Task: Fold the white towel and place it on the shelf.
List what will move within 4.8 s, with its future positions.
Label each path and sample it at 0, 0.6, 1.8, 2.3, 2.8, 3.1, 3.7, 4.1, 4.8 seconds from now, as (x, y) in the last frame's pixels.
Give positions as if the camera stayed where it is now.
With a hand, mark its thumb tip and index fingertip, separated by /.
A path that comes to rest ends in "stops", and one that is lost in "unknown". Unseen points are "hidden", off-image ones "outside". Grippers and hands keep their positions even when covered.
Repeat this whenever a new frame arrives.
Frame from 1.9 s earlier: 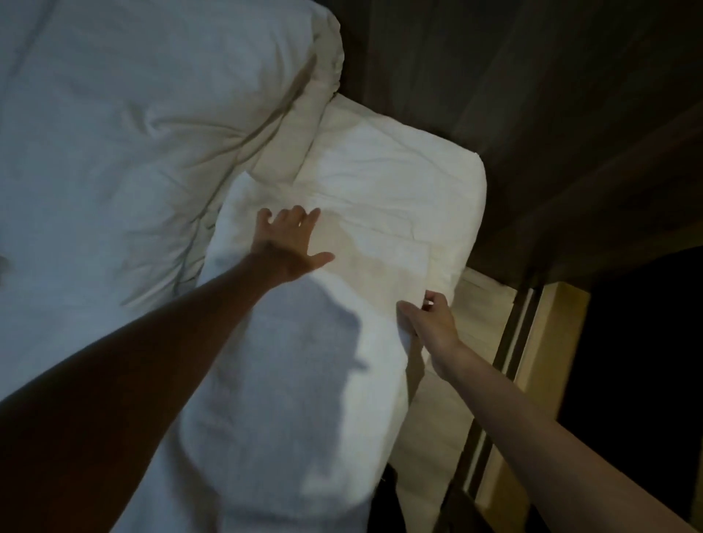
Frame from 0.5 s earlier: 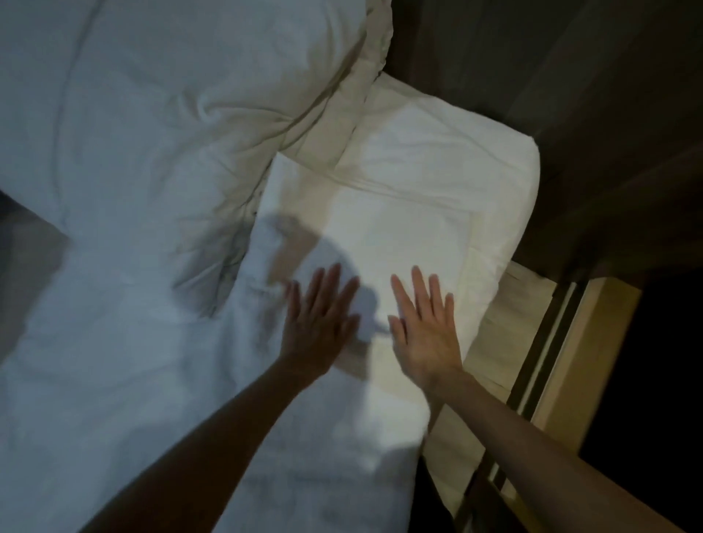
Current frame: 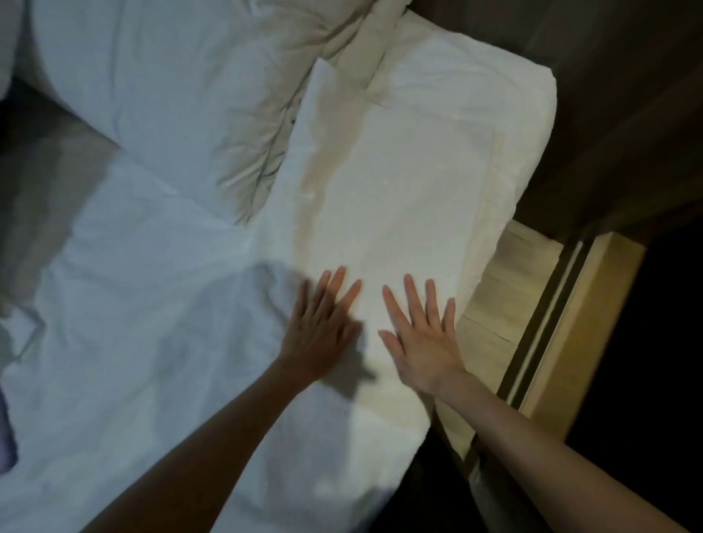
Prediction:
white towel: (368, 280) (339, 344) (307, 414) (338, 308) (355, 270) (352, 273) (356, 274) stops
left hand: (357, 322)/(353, 287) (253, 472)/(229, 416) (140, 521)/(141, 468) (174, 338)/(185, 318) (252, 341)/(223, 325) (223, 321)/(223, 329) (289, 327)/(296, 294) (278, 300)/(268, 294) (255, 388)/(298, 349)
right hand: (385, 328)/(391, 287) (356, 484)/(404, 433) outside (436, 413)/(426, 415) (410, 370)/(422, 370) (436, 388)/(439, 393) (389, 367)/(397, 344) (406, 355)/(408, 343) (387, 426)/(359, 366)

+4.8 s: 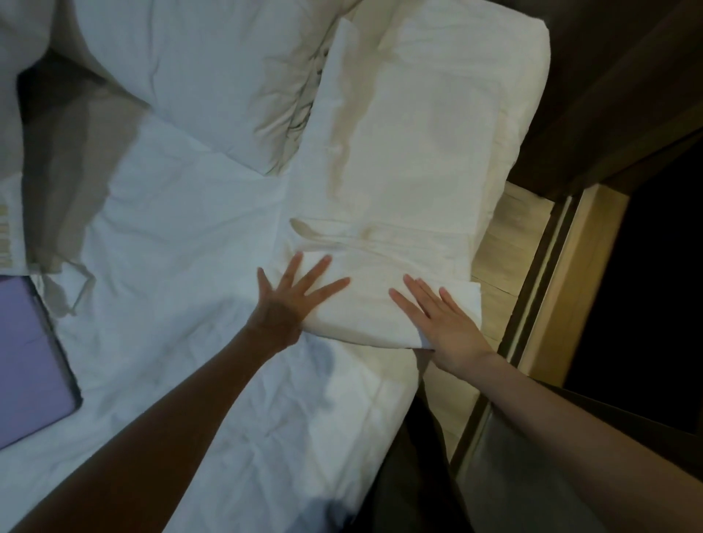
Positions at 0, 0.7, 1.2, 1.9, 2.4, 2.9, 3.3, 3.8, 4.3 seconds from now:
white towel: (390, 209) (385, 277) (402, 257) (399, 249) (395, 248) (396, 246) (396, 245) (403, 218) (399, 219)
left hand: (302, 318)/(341, 277) (284, 371)/(292, 343) (314, 252)/(292, 231) (301, 235)/(282, 255) (297, 230)/(282, 242) (310, 245)/(314, 215) (308, 240)/(290, 241) (326, 171)/(305, 171) (317, 174)/(299, 178)
right hand: (423, 343)/(398, 287) (438, 395)/(444, 355) (491, 294)/(517, 284) (480, 277)/(482, 280) (471, 284)/(487, 272) (455, 287)/(478, 231) (473, 279)/(485, 268) (491, 209)/(499, 207) (486, 219)/(507, 206)

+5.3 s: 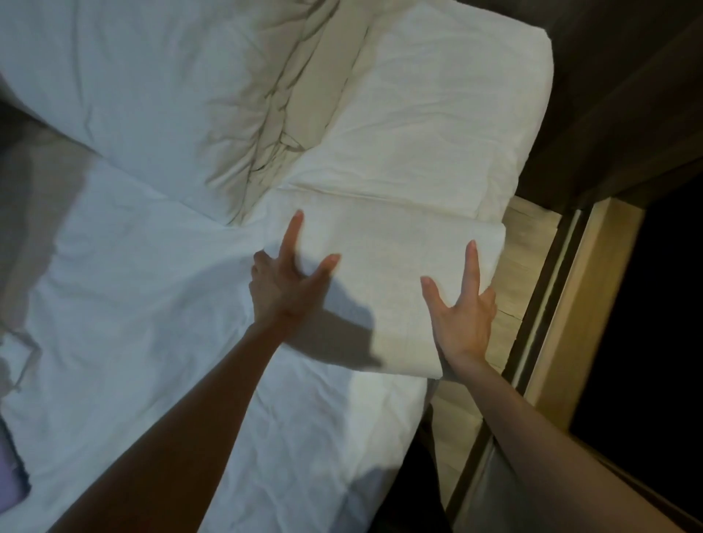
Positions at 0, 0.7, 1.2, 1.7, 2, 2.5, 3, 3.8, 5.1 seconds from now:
white towel: (382, 280) (407, 351) outside hidden outside outside outside outside outside
left hand: (335, 252)/(294, 209) (299, 291)/(250, 218) unknown
right hand: (427, 276)/(479, 245) (528, 320)/(607, 257) unknown

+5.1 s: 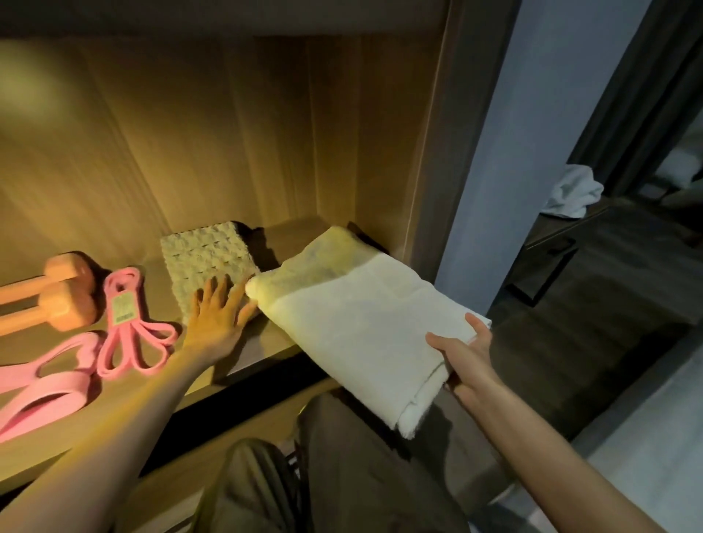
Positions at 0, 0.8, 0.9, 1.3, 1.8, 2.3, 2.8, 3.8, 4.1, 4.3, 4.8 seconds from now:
white towel: (362, 324) (356, 325) (359, 323) (343, 300) (322, 275) (317, 273) (314, 268) (308, 258) stops
green textured cloth: (209, 269) (204, 277) (204, 277) (204, 277) (204, 277) (201, 281) (203, 284) (203, 280) (209, 281) (205, 280) (208, 286)
left hand: (253, 301)/(244, 276) (283, 308)/(264, 294) (287, 292)/(271, 278) (289, 257)/(258, 245) (254, 251)/(236, 233) (230, 248)/(221, 228) (227, 248)/(225, 238) (175, 260)/(162, 245) (196, 267)/(169, 255) (193, 252)/(171, 232) (212, 247)/(201, 234)
right hand: (426, 340)/(465, 313) (413, 349)/(458, 337) (411, 349)/(455, 336) (371, 316)/(406, 300) (342, 305)/(352, 281) (277, 306)/(272, 278) (280, 294)/(270, 269) (269, 280)/(265, 256) (268, 279)/(264, 255) (265, 278)/(262, 263) (247, 255)/(254, 240)

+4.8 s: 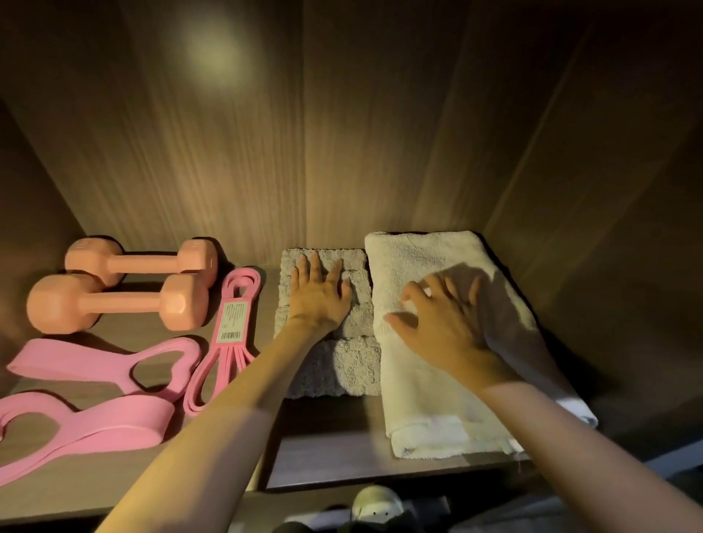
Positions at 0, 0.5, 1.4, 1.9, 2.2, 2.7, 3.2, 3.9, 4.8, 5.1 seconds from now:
white towel: (461, 341) (453, 344) (453, 337) (447, 323) (447, 323) (447, 323) (447, 323) hidden hidden hidden
left hand: (345, 278)/(336, 256) (342, 283)/(334, 258) (440, 355)/(428, 315) (468, 407)/(452, 369) (636, 526)/(630, 424) outside unknown
right hand: (389, 311)/(400, 290) (385, 287)/(384, 261) (488, 364)/(489, 327) (560, 458)/(552, 393) outside outside unknown

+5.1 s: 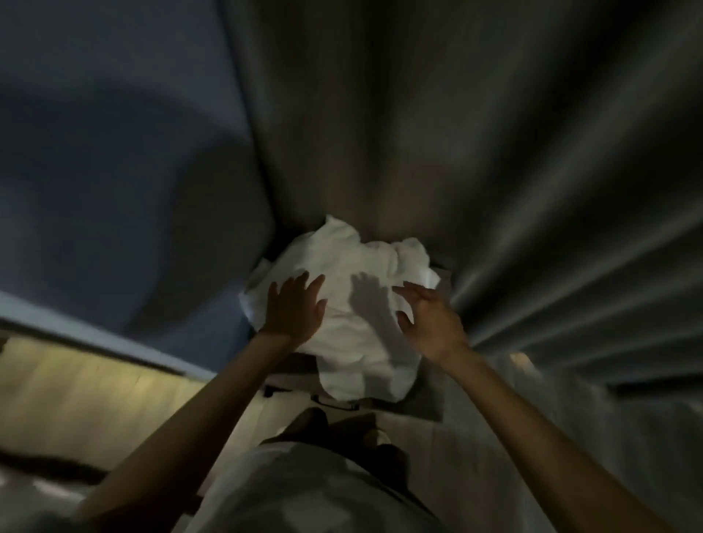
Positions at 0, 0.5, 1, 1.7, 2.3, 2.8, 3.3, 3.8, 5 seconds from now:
crumpled white towel: (351, 308) (351, 308) (354, 306) (368, 317) (366, 317) (367, 315) (365, 325) (403, 345) (415, 339)
left hand: (325, 297)/(322, 271) (260, 337)/(251, 325) (281, 356)/(280, 351) (302, 360)/(281, 354) (287, 366)/(303, 360) (268, 341)/(256, 359) (278, 358)/(262, 356) (356, 352)/(345, 335) (351, 329)/(347, 307)
right hand: (397, 311)/(394, 283) (311, 324)/(302, 312) (328, 349)/(315, 339) (324, 312)/(313, 303) (304, 294)/(303, 283) (329, 281)/(326, 273) (301, 318)/(300, 309) (340, 340)/(345, 338) (383, 287)/(372, 286)

